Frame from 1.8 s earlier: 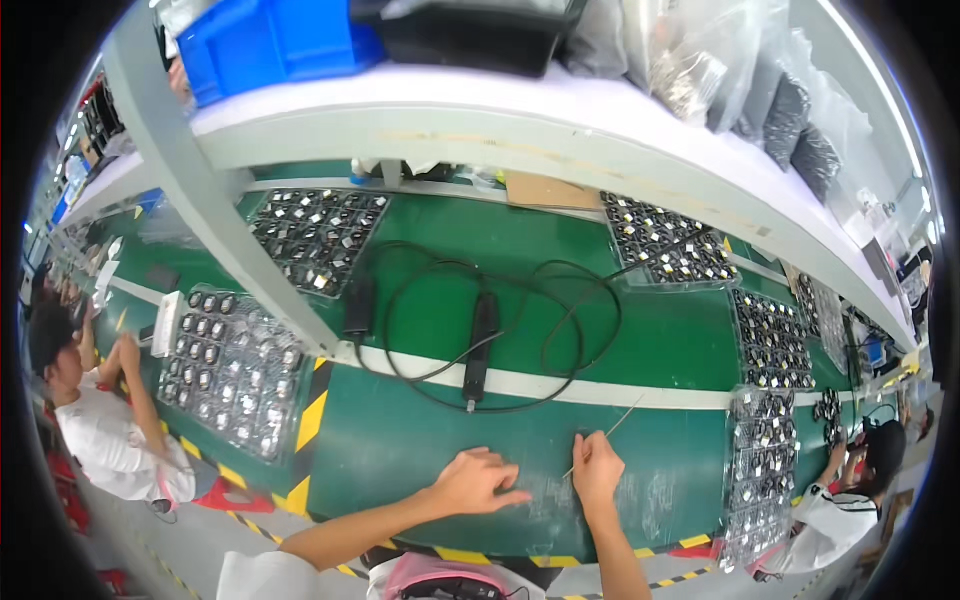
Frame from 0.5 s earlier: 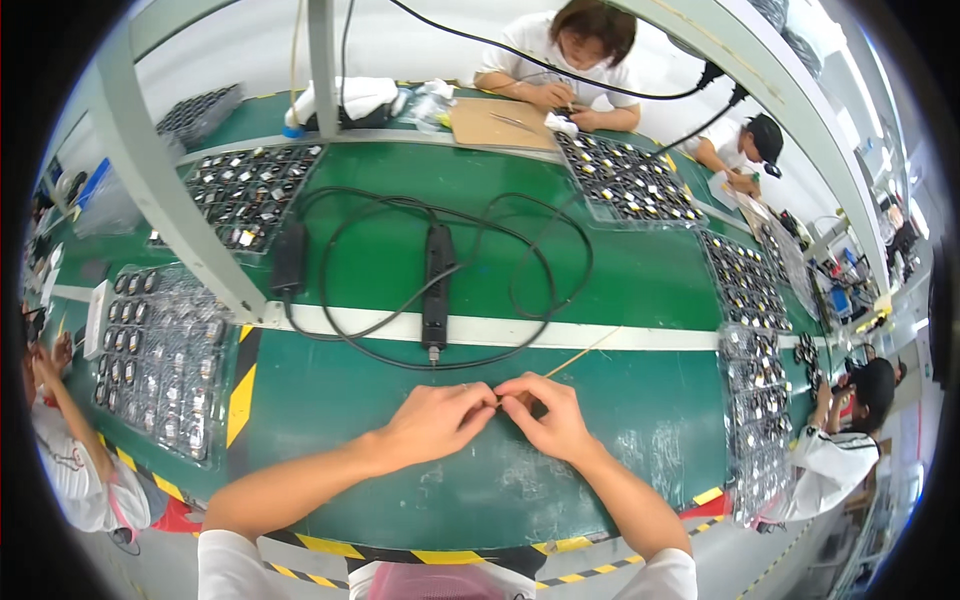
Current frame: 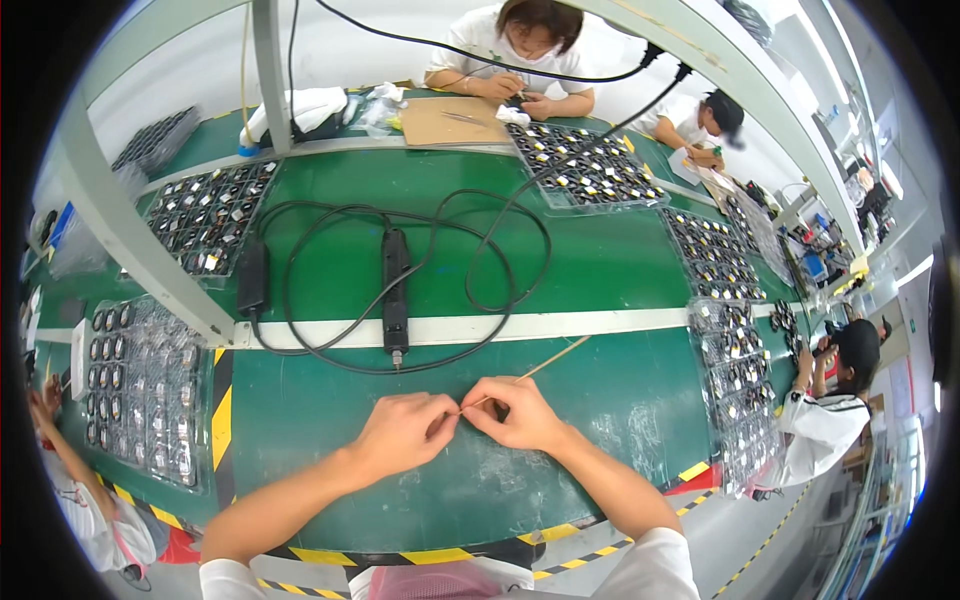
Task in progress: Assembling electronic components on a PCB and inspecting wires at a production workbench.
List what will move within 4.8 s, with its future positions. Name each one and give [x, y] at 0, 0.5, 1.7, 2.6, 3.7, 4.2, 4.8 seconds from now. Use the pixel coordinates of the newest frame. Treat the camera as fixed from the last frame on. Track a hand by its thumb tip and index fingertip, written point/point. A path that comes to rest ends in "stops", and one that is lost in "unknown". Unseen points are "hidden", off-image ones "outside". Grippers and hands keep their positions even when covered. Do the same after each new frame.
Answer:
thin wooden stick: [523, 376] [523, 383] [519, 377] [502, 373] [503, 372] [500, 373] [485, 370]
left hand: [454, 420]/[451, 417] [446, 431]/[444, 427] [436, 435]/[443, 432] [434, 431]/[435, 436] [434, 431]/[432, 437] [430, 432]/[432, 439] [423, 426]/[427, 432]

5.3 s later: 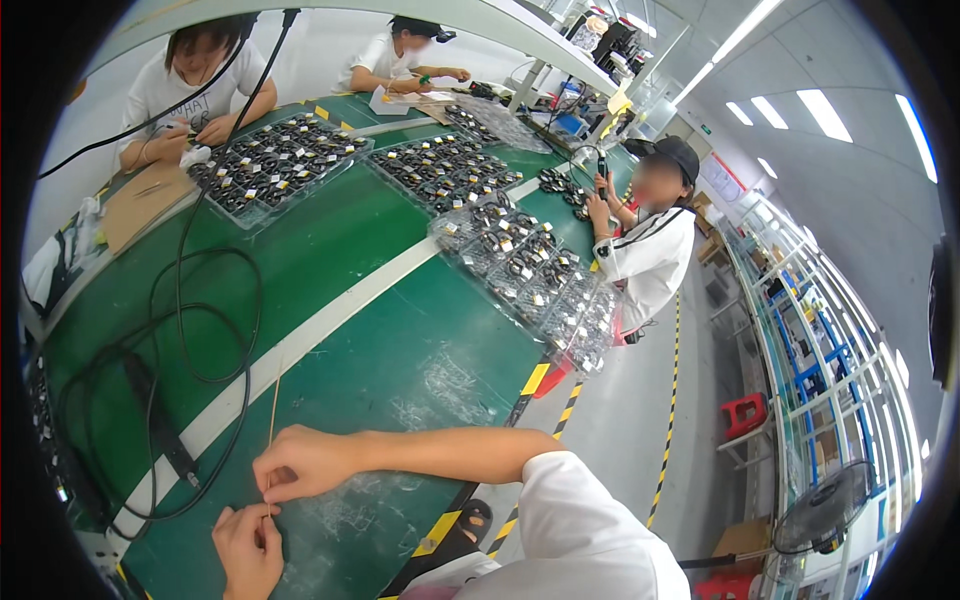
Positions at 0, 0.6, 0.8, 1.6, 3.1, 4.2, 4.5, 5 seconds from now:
left hand: [266, 520]/[272, 519] [265, 522]/[271, 525] [270, 521]/[275, 519] [273, 521]/[272, 522] [296, 521]/[289, 521] [281, 521]/[275, 523] stops

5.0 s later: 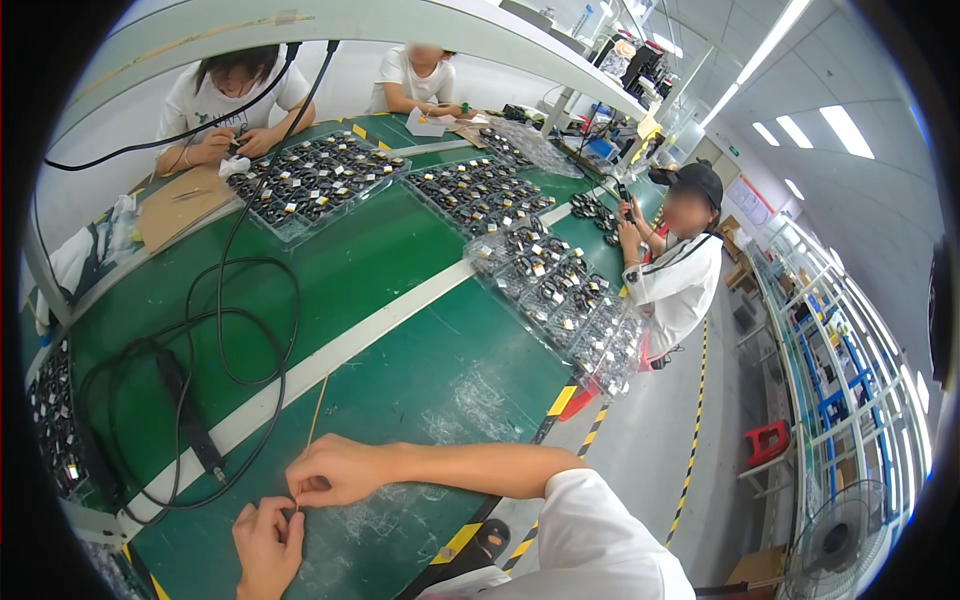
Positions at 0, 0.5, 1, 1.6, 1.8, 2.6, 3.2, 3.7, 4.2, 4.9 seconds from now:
thin wooden stick: [309, 439] [306, 439] [294, 451] [288, 453] [290, 455] [295, 450] stops

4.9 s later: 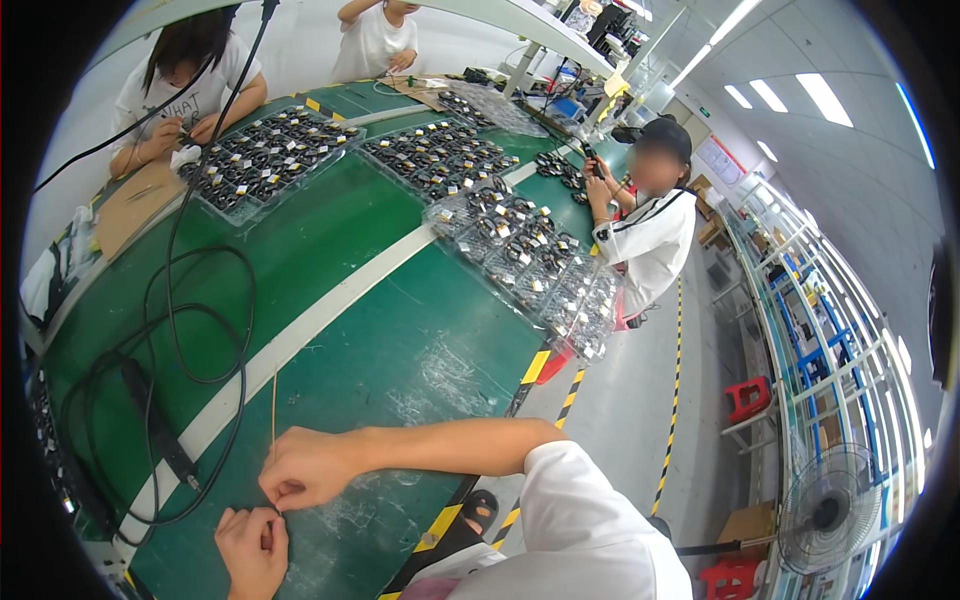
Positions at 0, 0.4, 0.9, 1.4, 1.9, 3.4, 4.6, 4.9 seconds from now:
thin wooden stick: [273, 441] [236, 430] [220, 354] hidden hidden [310, 434] [299, 437] [294, 440]
left hand: [277, 519]/[273, 529] [260, 515]/[256, 510] [236, 499]/[233, 491] [246, 503]/[241, 493] [238, 494]/[233, 484] [298, 523]/[293, 522] [304, 525]/[300, 522] [307, 531]/[302, 534]
right hand: [288, 506]/[291, 498] [260, 505]/[257, 498] [229, 487]/[231, 481] [215, 474]/[218, 469] [217, 474]/[219, 467] [301, 507]/[299, 500] stops

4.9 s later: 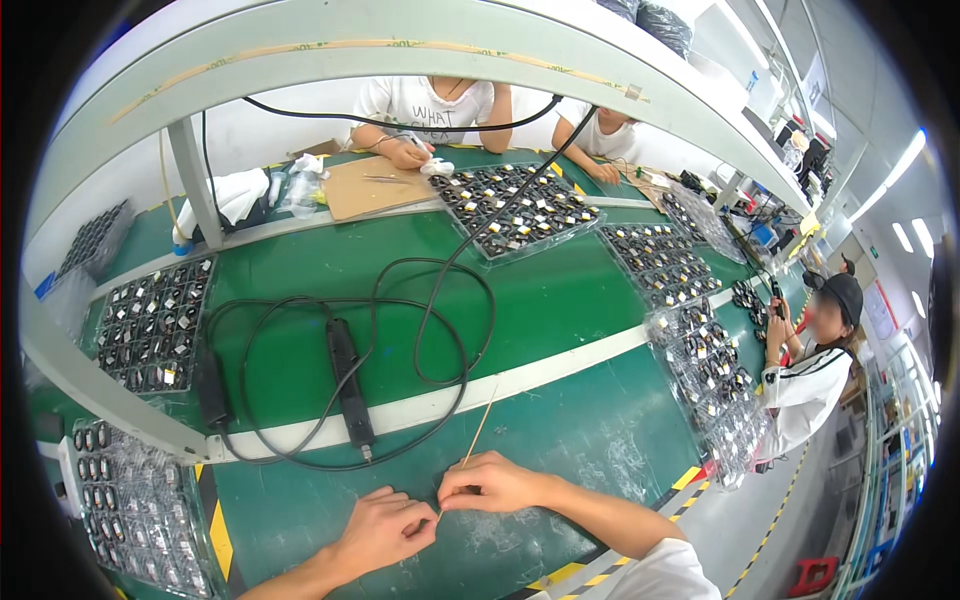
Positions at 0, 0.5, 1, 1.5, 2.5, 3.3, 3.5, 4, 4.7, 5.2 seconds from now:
thin wooden stick: [468, 453] [467, 460] [477, 464] [486, 448] [471, 450] [449, 455] [446, 453] [440, 457] [453, 450] [488, 455]
left hand: [431, 527]/[427, 527] [428, 527]/[421, 527] [427, 530]/[422, 529] [423, 507]/[424, 496] [416, 513]/[412, 511] [413, 510]/[408, 510] [419, 509]/[414, 505] [399, 492]/[397, 493] [419, 501]/[415, 494] [435, 514]/[431, 506]
right hand: [446, 508]/[445, 502] [442, 515]/[443, 506] [447, 520]/[446, 513] [450, 493]/[444, 488] [437, 505]/[443, 499] [430, 504]/[436, 498] [425, 510]/[428, 503] [425, 513]/[430, 506] [425, 503]/[428, 497] [452, 502]/[454, 495]

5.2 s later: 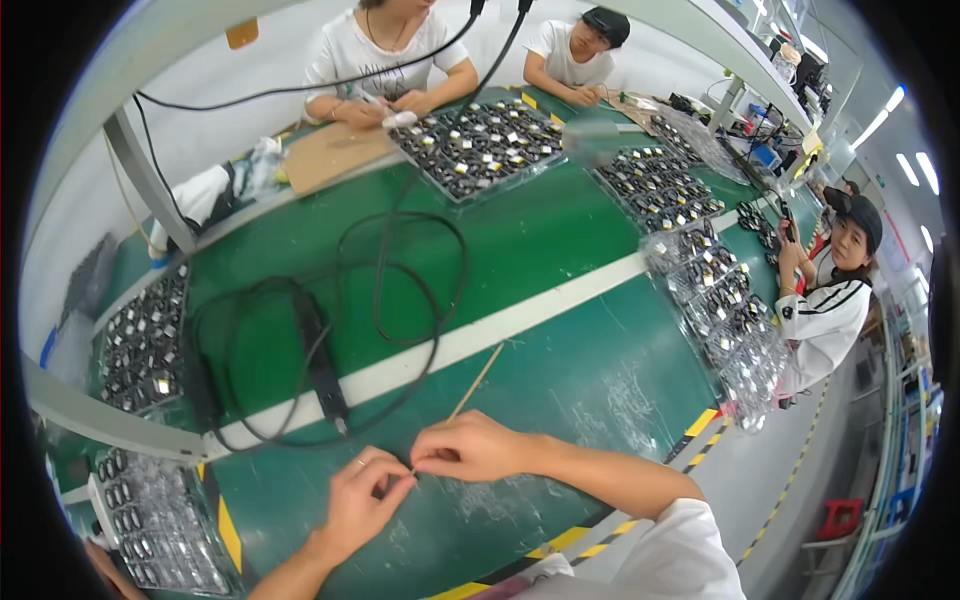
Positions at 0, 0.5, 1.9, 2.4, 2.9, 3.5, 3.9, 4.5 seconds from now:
thin wooden stick: [456, 411] [442, 410] [437, 409] [471, 403] [445, 401] [397, 423] [410, 423] [407, 408]
left hand: [410, 481]/[403, 473] [399, 484]/[401, 475] [395, 487]/[391, 483] [399, 487]/[395, 481] [381, 489]/[374, 489] [358, 484]/[346, 484] [370, 484]/[357, 484] [377, 483]/[366, 475]
right hand: [421, 467]/[423, 459] [413, 469]/[415, 461] [420, 429]/[401, 365] [419, 433]/[410, 416] [410, 436]/[405, 424] [371, 508]/[378, 478] [383, 495]/[399, 477] [378, 443]/[399, 454]

